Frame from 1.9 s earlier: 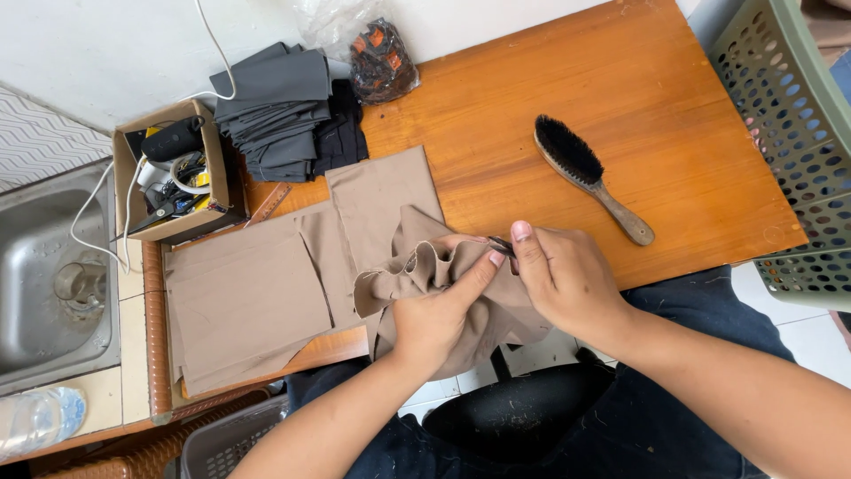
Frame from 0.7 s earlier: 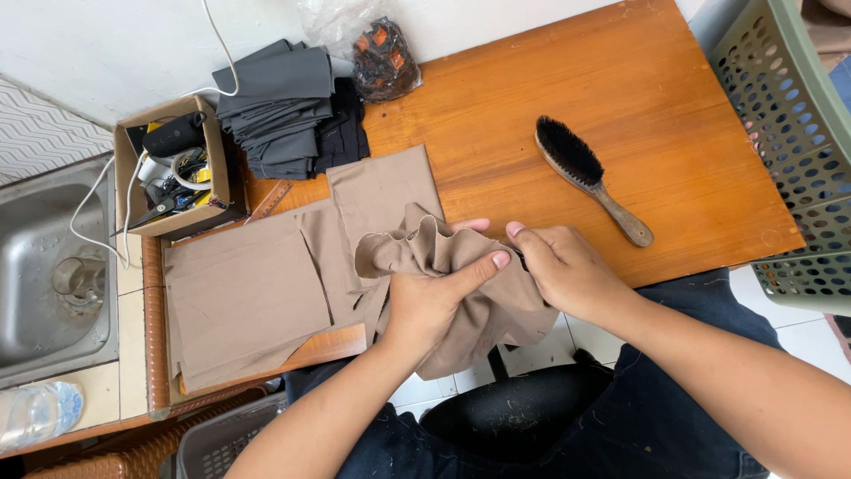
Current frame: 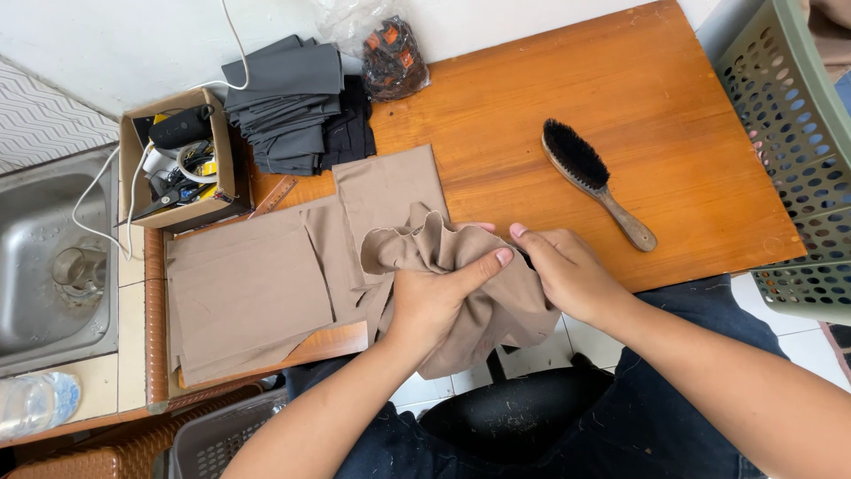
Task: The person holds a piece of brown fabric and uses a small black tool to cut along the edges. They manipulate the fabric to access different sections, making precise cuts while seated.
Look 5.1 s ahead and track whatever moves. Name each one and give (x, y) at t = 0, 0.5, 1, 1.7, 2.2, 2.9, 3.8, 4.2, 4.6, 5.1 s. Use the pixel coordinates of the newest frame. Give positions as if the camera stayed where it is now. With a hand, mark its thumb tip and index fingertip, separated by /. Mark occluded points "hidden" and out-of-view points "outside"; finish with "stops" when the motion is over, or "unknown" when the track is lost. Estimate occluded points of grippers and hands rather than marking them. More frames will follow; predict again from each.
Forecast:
small black thread snips: (525, 258) (523, 257) (528, 257) (526, 254) (548, 251) (529, 262) (536, 254) (528, 257) stops
left hand: (516, 255)/(492, 224) (520, 258)/(498, 230) (503, 255)/(470, 234) (499, 256)/(471, 235) (515, 247)/(492, 244) (526, 277)/(503, 254) (529, 270)/(511, 255) (530, 270)/(519, 263) stops
right hand: (521, 233)/(536, 286) (522, 236)/(534, 287) (524, 228)/(527, 282) (534, 209)/(510, 276) (538, 254)/(538, 246) (556, 236)/(552, 280) (553, 220)/(562, 279) (547, 228)/(560, 283) stops

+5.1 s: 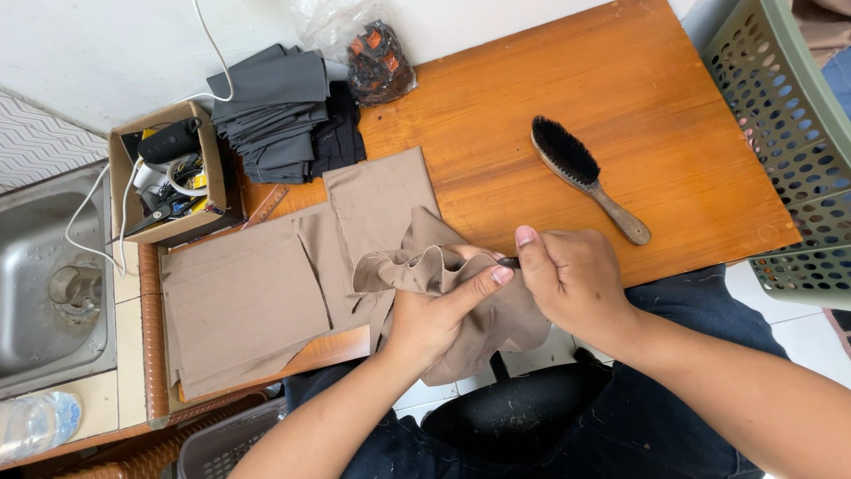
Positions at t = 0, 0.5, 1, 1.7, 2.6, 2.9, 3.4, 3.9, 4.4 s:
left hand: (512, 272)/(501, 267) (507, 269)/(496, 265) (505, 273)/(493, 269) (503, 258)/(498, 254) (503, 259)/(501, 253) (508, 261)/(503, 256) (519, 262)/(507, 257) (488, 255)/(482, 240) (494, 255)/(481, 237)

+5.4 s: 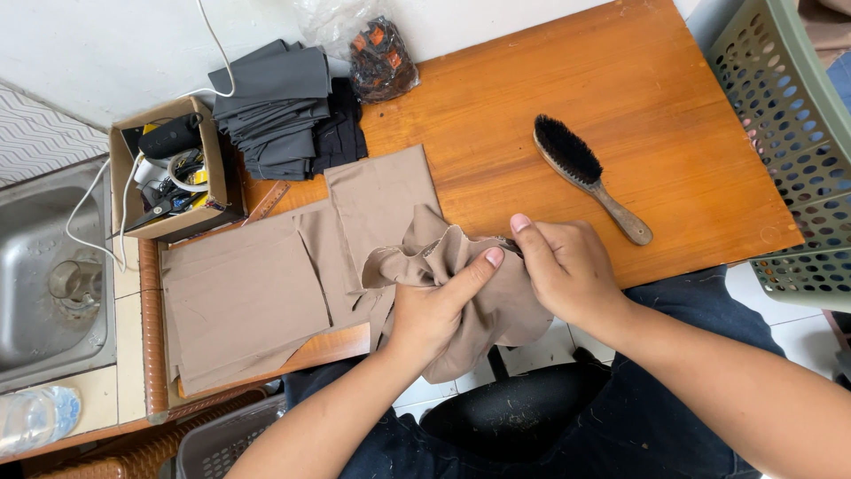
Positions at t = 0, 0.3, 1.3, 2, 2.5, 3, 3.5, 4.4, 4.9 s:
brown fabric piece: (464, 295) (466, 296) (466, 296) (465, 295) (467, 294) (470, 291) (458, 292) (475, 283) (494, 320)
small black thread snips: (513, 247) (514, 248) (515, 248) (515, 247) (518, 240) (530, 239) (544, 238) (581, 206) (583, 229)
left hand: (492, 262)/(481, 251) (493, 263)/(481, 253) (493, 266)/(476, 259) (503, 253)/(479, 248) (516, 248)/(495, 234) (487, 237)/(475, 216) (466, 227)/(453, 207) (414, 193)/(423, 194) (475, 241)/(428, 270)
right hand: (523, 220)/(538, 275) (523, 218)/(541, 273) (520, 221)/(537, 275) (518, 217)/(531, 275) (523, 204)/(522, 261) (506, 225)/(501, 257) (504, 237)/(520, 262) (540, 203)/(541, 225) (530, 228)/(527, 239)

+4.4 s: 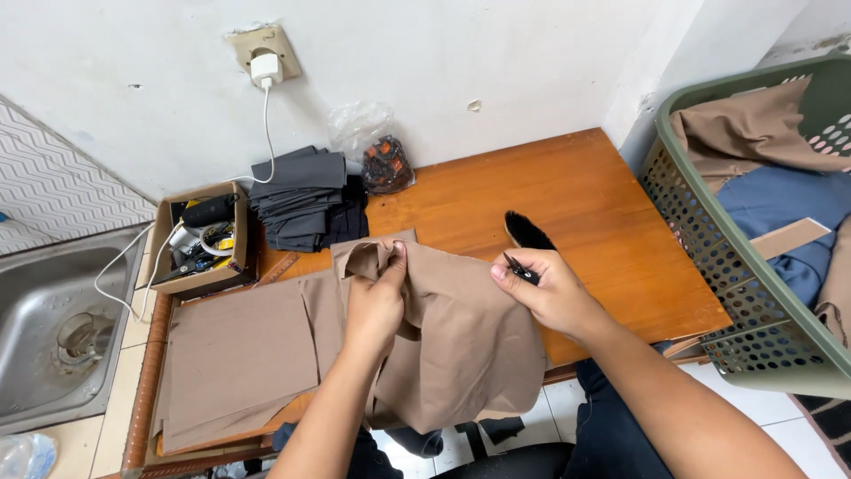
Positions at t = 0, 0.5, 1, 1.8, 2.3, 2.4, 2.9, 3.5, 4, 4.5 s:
brown fabric piece: (447, 330) (457, 352) (454, 349) (461, 352) (454, 352) (455, 354) (460, 363) stops
small black thread snips: (523, 271) (522, 286) (516, 286) (512, 291) (515, 280) (518, 275) (485, 307) stops
left hand: (404, 258)/(411, 261) (444, 289)/(409, 310) (423, 266)/(429, 280) (461, 295)/(430, 294) (464, 297)/(454, 288) (466, 300)/(455, 289) (482, 319)/(472, 307) (491, 322)/(482, 312) (483, 320)/(471, 314) (480, 321)/(469, 313)
right hand: (494, 268)/(495, 285) (485, 284)/(484, 292) (482, 283)/(482, 297) (480, 285)/(475, 298) (469, 300)/(477, 275) (490, 292)/(483, 265) (497, 273)/(520, 324) (492, 276)/(520, 325) stops

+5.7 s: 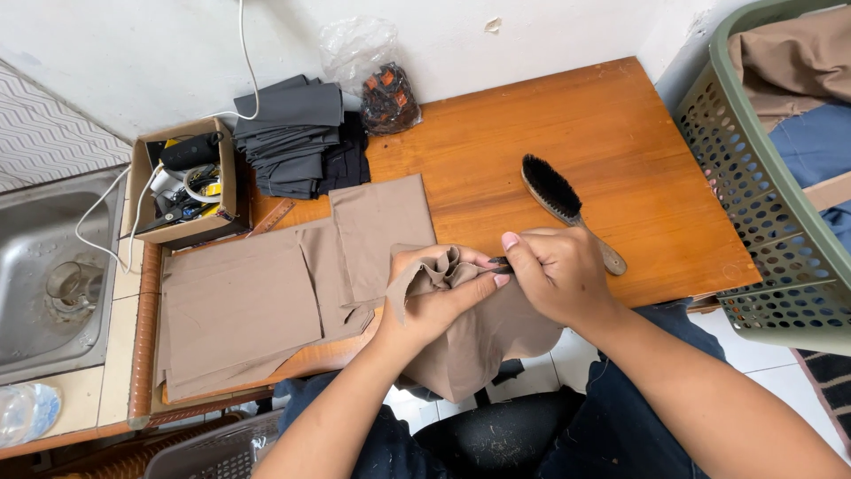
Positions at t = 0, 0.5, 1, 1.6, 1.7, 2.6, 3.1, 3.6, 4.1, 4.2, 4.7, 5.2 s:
small black thread snips: (501, 265) (500, 270) (499, 268) (499, 267) (504, 265) (564, 269) (550, 264) (507, 285) stops
left hand: (501, 281)/(493, 265) (504, 282)/(495, 267) (503, 282)/(493, 269) (507, 282)/(495, 269) (510, 283)/(498, 269) (435, 263)/(448, 268) (490, 286)/(438, 292) (491, 299)/(458, 289) (495, 301)/(467, 291) (497, 300)/(466, 290) (494, 303)/(464, 294) (498, 300)/(458, 298)
right hand: (511, 228)/(546, 285) (512, 228)/(534, 288) (513, 233)/(528, 288) (517, 228)/(524, 287) (519, 228)/(524, 288) (514, 283)/(559, 288) (516, 299)/(545, 273) (525, 245)/(537, 297) (517, 251)/(540, 301) stops

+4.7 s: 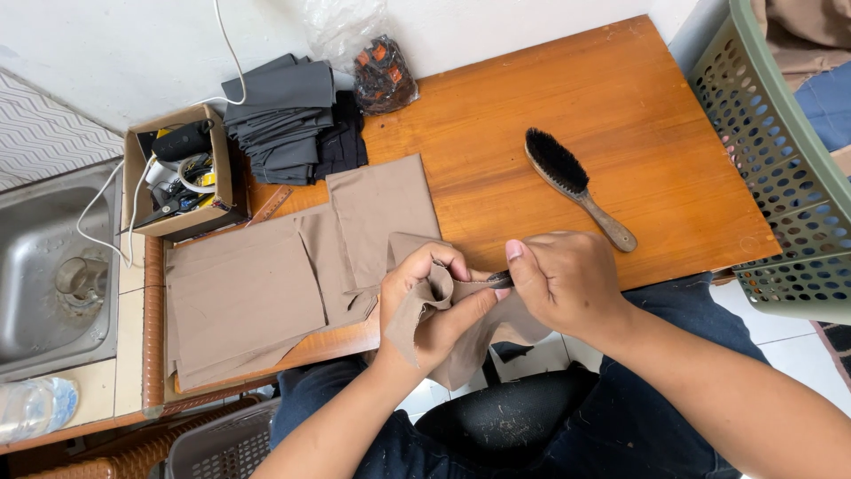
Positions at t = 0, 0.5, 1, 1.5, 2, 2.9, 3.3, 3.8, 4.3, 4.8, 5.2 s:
brown fabric piece: (463, 317) (463, 316) (461, 313) (460, 311) (460, 313) (457, 312) (452, 291) (456, 294) (462, 301) (454, 305) (454, 305)
small black thread snips: (501, 279) (503, 277) (499, 274) (499, 275) (494, 271) (528, 260) (554, 229) (538, 242) (543, 240) (494, 261) (491, 266)
left hand: (494, 292)/(461, 283) (498, 289)/(455, 288) (496, 284)/(450, 286) (491, 279)/(446, 283) (487, 285)/(445, 288) (483, 268)/(437, 271) (449, 208)/(421, 218) (414, 225)/(427, 255) (482, 254)/(453, 234) (491, 267)/(449, 275) (507, 280)/(454, 283)
right hand: (516, 238)/(541, 289) (519, 239)/(544, 290) (514, 239)/(533, 286) (517, 239)/(531, 283) (518, 235)/(532, 282) (506, 293)/(484, 261) (501, 218)/(511, 243) (488, 233)/(501, 253) (496, 226)/(505, 244) (513, 227)/(526, 275) (502, 232)/(535, 280)

